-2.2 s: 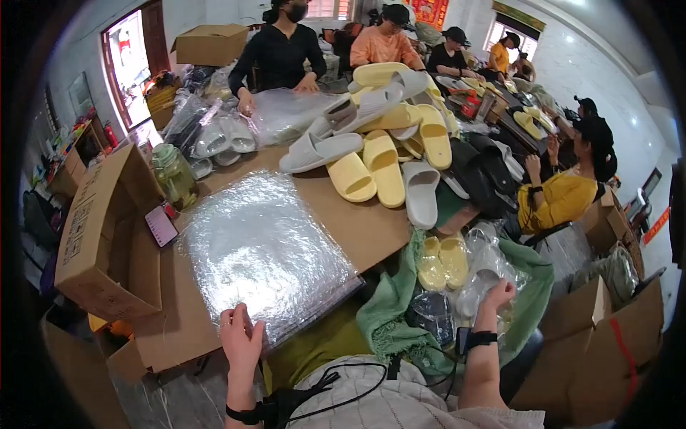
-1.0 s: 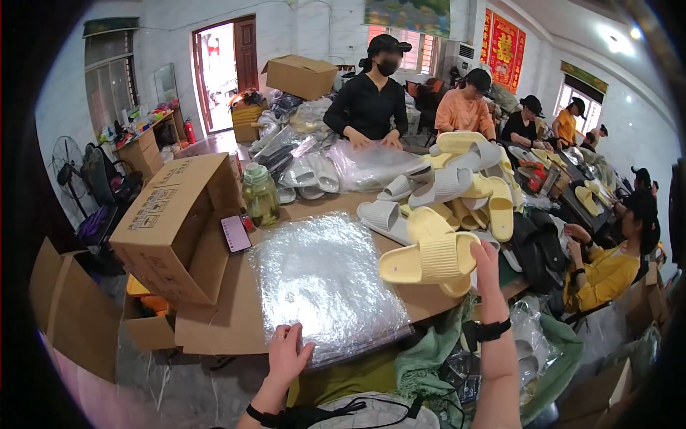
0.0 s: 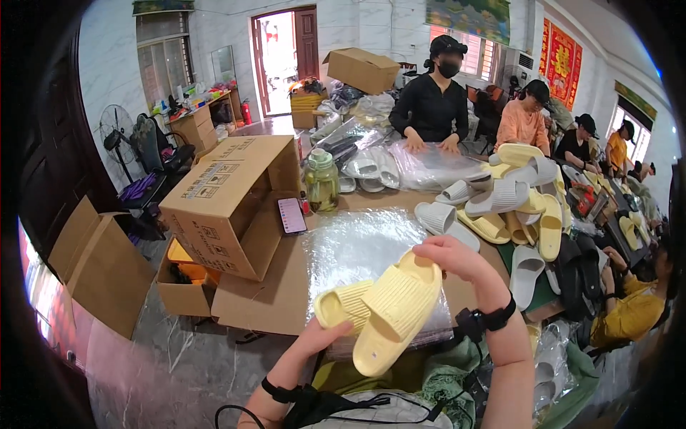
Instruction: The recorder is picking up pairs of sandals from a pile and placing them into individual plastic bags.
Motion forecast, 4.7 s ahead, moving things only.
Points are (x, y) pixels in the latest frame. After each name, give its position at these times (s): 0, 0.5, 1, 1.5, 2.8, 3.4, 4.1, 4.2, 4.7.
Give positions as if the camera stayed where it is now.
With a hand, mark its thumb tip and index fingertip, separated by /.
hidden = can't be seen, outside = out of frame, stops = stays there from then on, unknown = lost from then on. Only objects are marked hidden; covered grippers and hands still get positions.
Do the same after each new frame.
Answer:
yellow sandal: (398, 311) (421, 285) (411, 293) (415, 270) (478, 276) (507, 320) (436, 329) (431, 321) (410, 265)
yellow sandal: (348, 304) (370, 283) (375, 278) (375, 292) (454, 297) (480, 346) (404, 363) (402, 354) (374, 274)
clear plastic bag: (370, 268) (370, 268) (370, 268) (370, 268) (370, 268) (381, 278) stops
left hand: (349, 322)/(346, 303) (349, 256)/(351, 271) (356, 270)/(349, 261) (351, 275)/(347, 263) (366, 307)/(361, 286) (379, 324)/(379, 318) (388, 317)/(391, 311) (392, 328)/(398, 321) (374, 327)/(382, 321)
right hand: (413, 248)/(418, 262) (424, 218)/(423, 228) (421, 288)/(432, 267) (430, 257)/(426, 245) (471, 289)/(468, 289) (496, 341)/(496, 335) (419, 351)/(427, 349) (413, 339)/(421, 338) (387, 265)/(396, 268)

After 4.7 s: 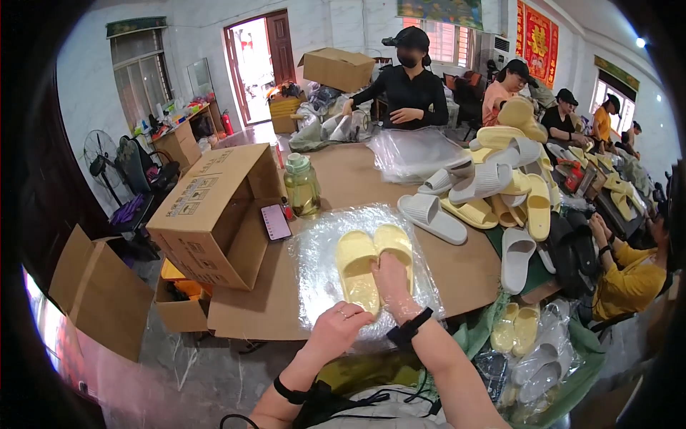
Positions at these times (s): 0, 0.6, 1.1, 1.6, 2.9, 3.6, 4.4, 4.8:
yellow sandal: (394, 260) (390, 272) (390, 272) (390, 272) (391, 262) (419, 268) (561, 357) (559, 354)
yellow sandal: (358, 272) (354, 279) (354, 279) (354, 279) (355, 276) (383, 282) (540, 350) (537, 343)
clear plastic bag: (367, 273) (366, 279) (367, 280) (367, 280) (368, 272) (397, 276) (549, 356) (547, 352)
left hand: (363, 325)/(370, 318) (324, 340)/(334, 325) (326, 336)/(328, 334) (329, 309)/(323, 291) (357, 327)/(356, 304) (360, 328)/(341, 298) (348, 327)/(339, 299) (350, 330)/(339, 302)
right hand: (372, 262)/(382, 264) (452, 318)/(449, 305) (438, 312)/(438, 312) (428, 298)/(432, 294) (374, 285)/(386, 274) (396, 273)/(401, 272) (546, 352)/(553, 355) (532, 347)/(550, 348)

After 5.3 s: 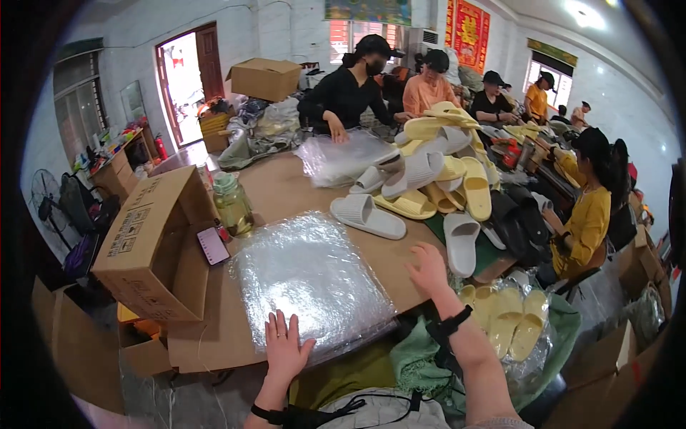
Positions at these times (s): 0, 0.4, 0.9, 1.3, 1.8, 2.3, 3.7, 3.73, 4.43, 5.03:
gray sandal: (368, 217) (374, 223) (390, 257) (312, 299) (318, 313) (316, 313) (415, 338) (415, 338) (407, 343) (403, 346)
gray sandal: (371, 179) (371, 179) (371, 179) (371, 179) (346, 258) (327, 275) (437, 305) (437, 305) (429, 307) (427, 308)
right hand: (408, 264)/(416, 248) (385, 251)/(390, 240) (414, 285)/(418, 280) (355, 334)/(353, 319) (353, 270)/(356, 261) (321, 299)/(323, 286) (430, 330)/(434, 317) (430, 331)/(434, 317) (422, 334)/(426, 322) (420, 337)/(423, 321)

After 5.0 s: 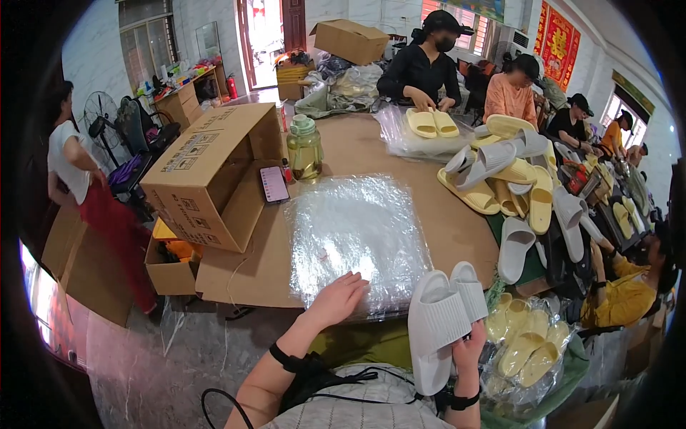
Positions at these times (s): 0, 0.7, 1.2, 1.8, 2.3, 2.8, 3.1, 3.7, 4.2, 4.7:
gray sandal: (432, 330) (384, 344) (386, 352) (385, 304) (360, 247) (355, 247) stops
gray sandal: (468, 298) (411, 297) (410, 299) (423, 275) (399, 237) (392, 245) (392, 245) (398, 244) (391, 244) (391, 244)
left hand: (364, 294)/(365, 282) (364, 273)/(369, 268) (372, 274)/(378, 270) (401, 306)/(409, 292) (382, 322)/(393, 302) (333, 292)/(326, 303) (329, 304)/(327, 306) (322, 283)/(324, 281) (335, 289)/(328, 260) (346, 296)/(334, 263)
right hand: (451, 325)/(458, 311) (404, 338)/(407, 315) (406, 350)/(407, 324) (405, 299)/(412, 291) (370, 242)/(385, 231) (460, 301)/(454, 314) (429, 301)/(427, 305) (447, 274)/(443, 272) (416, 298)/(418, 278) (404, 297)/(416, 271)

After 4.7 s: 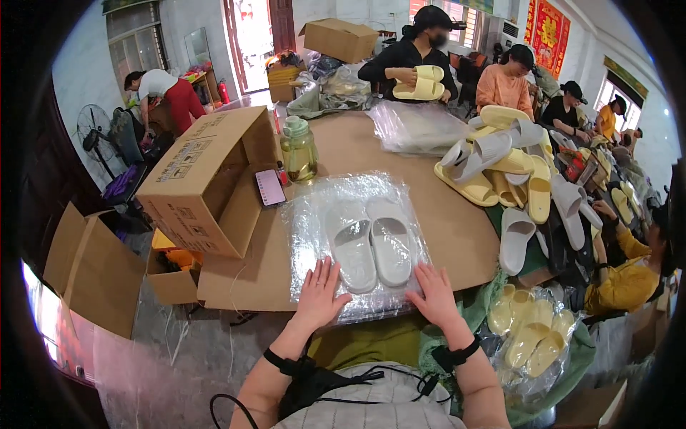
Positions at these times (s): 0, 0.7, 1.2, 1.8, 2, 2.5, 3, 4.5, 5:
gray sandal: (352, 246) (347, 242) (401, 267) (534, 329) (534, 324) (540, 331) stops
gray sandal: (391, 242) (384, 230) (441, 258) (558, 340) (559, 337) (567, 341) stops
gray sandal: (516, 241) (516, 241) (516, 241) (516, 241) (516, 241) (528, 242) (512, 240) (386, 248) (388, 248)
gray sandal: hidden hidden hidden hidden hidden hidden hidden (439, 218) (417, 221)
clear plastic bag: (362, 247) (365, 239) (422, 262) (546, 337) (548, 332) (553, 338) stops
left hand: (349, 296)/(335, 263) (347, 295)/(330, 262) (339, 297)/(318, 262) (340, 294)/(323, 261) (340, 297)/(323, 262) (342, 298)/(323, 264) (354, 293)/(333, 262) (356, 289)/(338, 262) (358, 289)/(339, 261)
right hand: (407, 294)/(418, 267) (353, 229)/(368, 230) (407, 252)/(413, 255) (538, 335)/(543, 338) (532, 330)/(543, 333) (521, 278)/(536, 268) (503, 278)/(510, 269) (430, 225)/(436, 226) (414, 229)/(418, 231)

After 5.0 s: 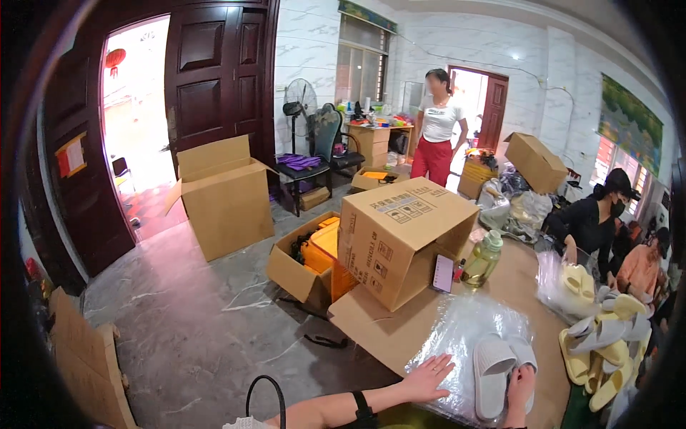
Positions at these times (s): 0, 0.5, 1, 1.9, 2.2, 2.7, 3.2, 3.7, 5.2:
gray sandal: (492, 375) (495, 374) (511, 390) (484, 419) (480, 421) outside outside (460, 403) (466, 362)
gray sandal: (523, 367) (523, 366) (538, 385) (513, 418) (511, 421) outside outside (498, 406) (492, 377)
clear plastic bag: (472, 354) (472, 354) (472, 354) (474, 350) (473, 350) (475, 353) (481, 355) (482, 363) (474, 362)
right hand: (517, 372)/(518, 375) (508, 374)/(515, 375) (525, 401)/(528, 400) outside outside outside outside (475, 410)/(481, 412) outside

